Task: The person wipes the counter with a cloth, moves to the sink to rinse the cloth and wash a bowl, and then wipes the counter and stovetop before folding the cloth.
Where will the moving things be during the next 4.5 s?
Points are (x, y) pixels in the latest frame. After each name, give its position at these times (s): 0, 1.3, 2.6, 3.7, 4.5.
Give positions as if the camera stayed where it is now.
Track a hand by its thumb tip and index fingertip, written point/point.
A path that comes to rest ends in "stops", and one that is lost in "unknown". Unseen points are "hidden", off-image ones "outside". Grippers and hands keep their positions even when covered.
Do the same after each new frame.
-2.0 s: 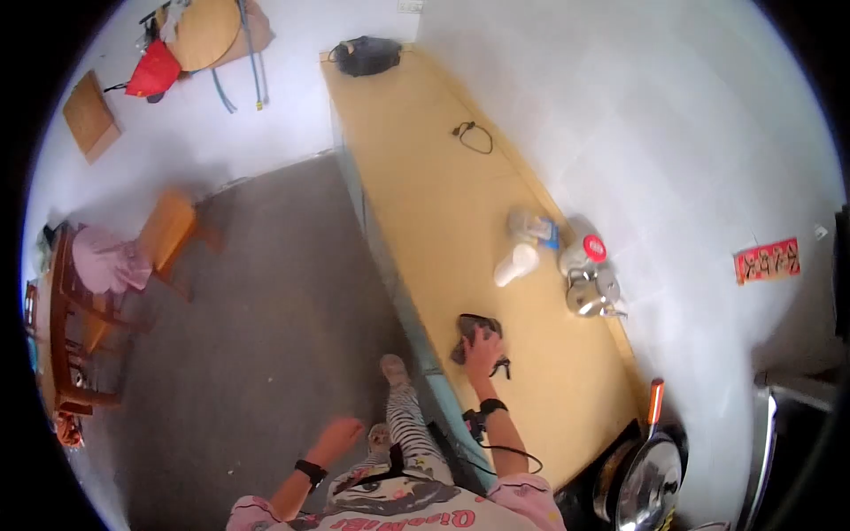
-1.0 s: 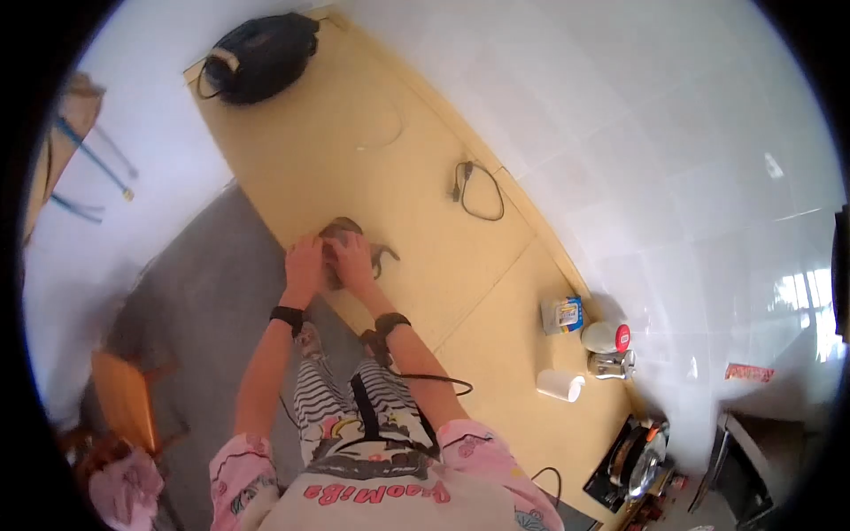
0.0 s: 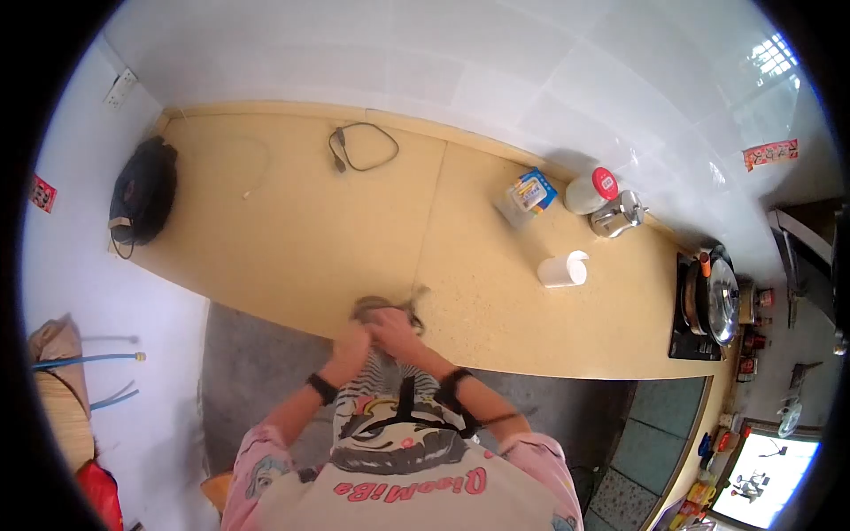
gray cleaning cloth: (384, 320) (332, 294) (381, 306) (408, 331) (352, 263)
left hand: (373, 335)/(365, 332) (306, 314)/(308, 299) (392, 291)/(393, 287) (420, 335)/(427, 328) (378, 240)/(365, 236)
right hand: (374, 336)/(367, 322) (320, 309)/(317, 278) (367, 324)/(371, 297) (391, 354)/(403, 332) (342, 290)/(346, 254)

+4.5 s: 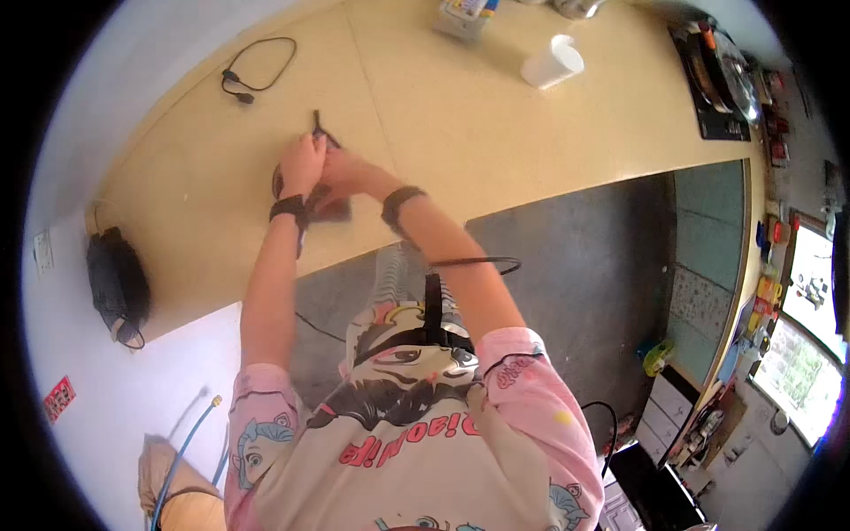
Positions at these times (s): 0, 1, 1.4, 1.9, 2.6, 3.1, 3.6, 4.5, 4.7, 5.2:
gray cleaning cloth: (313, 177) (319, 186) (506, 131) (598, 116) (634, 44) (642, 124) (624, 76) (647, 130) (639, 124) (615, 70)
left hand: (326, 135)/(311, 141) (321, 177)/(309, 158) (529, 119)/(517, 111) (611, 100)/(607, 100) (639, 31)/(636, 32) (638, 101)/(632, 99) (619, 56)/(611, 55) (652, 115)/(644, 109) (643, 101)/(631, 98) (623, 51)/(609, 49)
right hand: (319, 209)/(301, 172) (318, 206)/(306, 180) (505, 145)/(502, 120) (594, 130)/(599, 105) (635, 51)/(636, 37) (647, 129)/(642, 109) (631, 77)/(627, 61) (648, 138)/(641, 116) (641, 126)/(633, 105) (618, 75)/(614, 53)

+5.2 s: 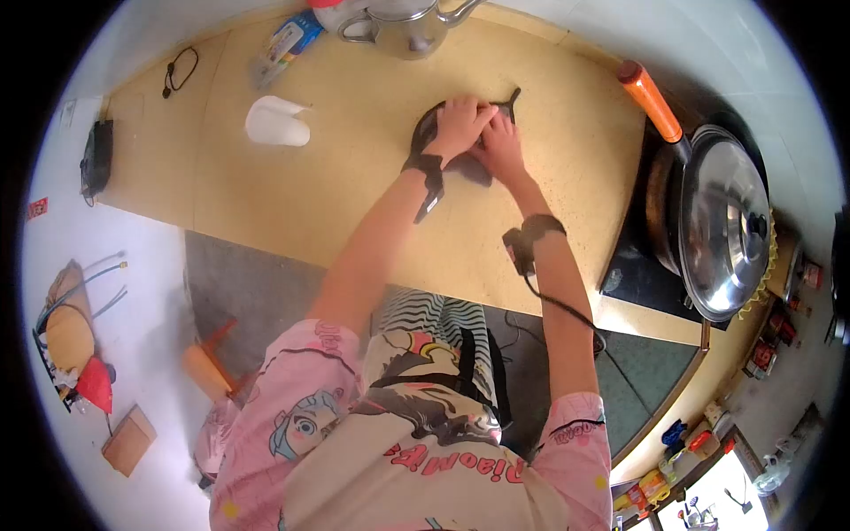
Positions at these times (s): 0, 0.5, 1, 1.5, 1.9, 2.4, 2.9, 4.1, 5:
gray cleaning cloth: (462, 138) (448, 244) (467, 137) (447, 236) (454, 164) (456, 196) (558, 319) (698, 386) (645, 455)
left hand: (493, 111)/(481, 107) (477, 215)/(471, 203) (500, 101)/(488, 101) (470, 235)/(470, 208) (474, 159)/(475, 133) (477, 194)/(475, 172) (570, 327)/(581, 304) (699, 397)/(700, 393) (639, 464)/(639, 464)
right hand: (464, 146)/(475, 112) (455, 246)/(462, 212) (474, 134)/(482, 104) (459, 238)/(464, 213) (469, 163)/(470, 139) (462, 210)/(468, 185) (561, 327)/(574, 308) (692, 393)/(694, 390) (637, 460)/(639, 461)

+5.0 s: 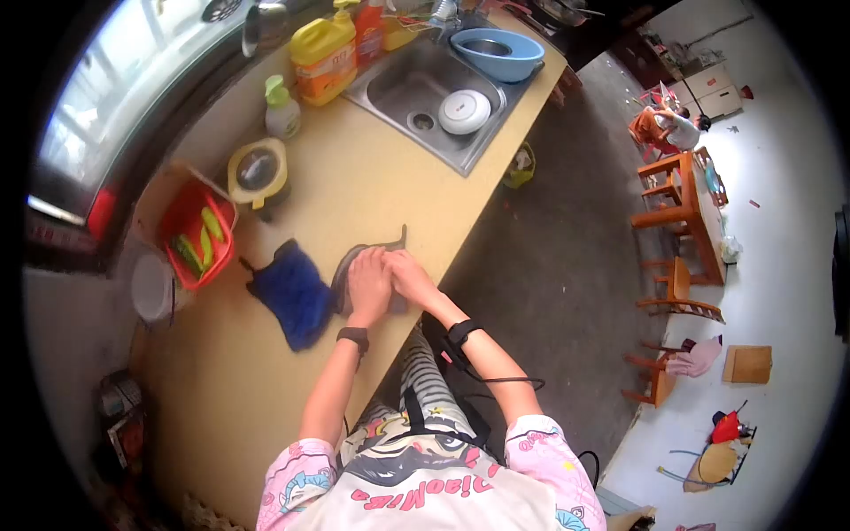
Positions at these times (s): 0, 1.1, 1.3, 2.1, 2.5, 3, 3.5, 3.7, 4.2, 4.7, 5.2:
gray cleaning cloth: (371, 279) (425, 252) (378, 198) (406, 222) (393, 186) (468, 215) (508, 149) (517, 125) (542, 96) (556, 63) (559, 74)
left hand: (392, 263)/(384, 246) (440, 242)/(419, 219) (395, 190)/(378, 170) (404, 241)/(388, 210) (387, 200)/(379, 183) (456, 228)/(455, 207) (497, 147)/(498, 135) (508, 123)/(507, 117) (541, 96)/(536, 86) (554, 66)/(551, 56) (557, 77)/(554, 73)
right hand: (391, 268)/(384, 259) (438, 240)/(425, 224) (399, 187)/(387, 170) (420, 219)/(412, 190) (406, 186)/(398, 167) (484, 210)/(473, 202) (519, 146)/(514, 135) (527, 125)/(524, 114) (554, 90)/(550, 83) (560, 61)/(557, 56) (560, 70)/(559, 65)

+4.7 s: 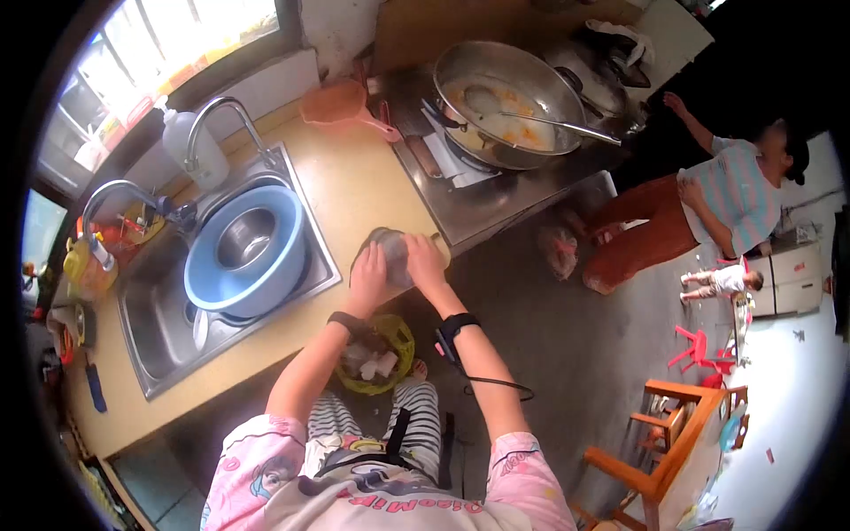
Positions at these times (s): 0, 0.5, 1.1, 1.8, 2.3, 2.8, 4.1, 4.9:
gray cleaning cloth: (389, 260) (393, 284) (382, 218) (439, 204) (437, 240) (426, 219) (438, 223) (383, 225)
left hand: (382, 268)/(380, 244) (379, 294)/(379, 283) (374, 230)/(373, 221) (426, 208)/(427, 185) (426, 258)/(426, 233) (415, 234)/(412, 209) (420, 238)/(425, 212) (366, 240)/(363, 217)
right hand: (413, 252)/(406, 241) (409, 273)/(403, 262) (391, 203)/(387, 197) (450, 197)/(442, 183) (451, 244)/(438, 220) (432, 217)/(421, 201) (438, 236)/(439, 208) (376, 236)/(378, 210)

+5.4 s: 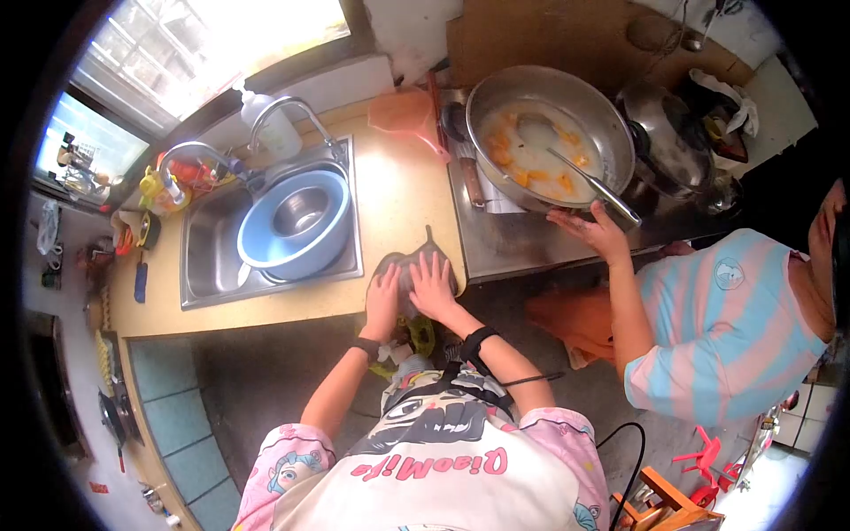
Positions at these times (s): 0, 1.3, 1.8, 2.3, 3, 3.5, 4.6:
gray cleaning cloth: (414, 277) (397, 219) (401, 247) (392, 208) (389, 207) (397, 254) (389, 198)
left hand: (391, 286)/(396, 263) (382, 227)/(382, 208) (386, 255)/(387, 233) (380, 217)/(378, 194) (381, 213)/(377, 191) (385, 258)/(386, 230) (383, 214)/(371, 180)
right hand: (410, 288)/(413, 259) (394, 231)/(393, 201) (404, 253)/(396, 228) (396, 219)/(385, 193) (388, 203)/(382, 187) (402, 246)/(397, 229) (394, 212)/(377, 176)

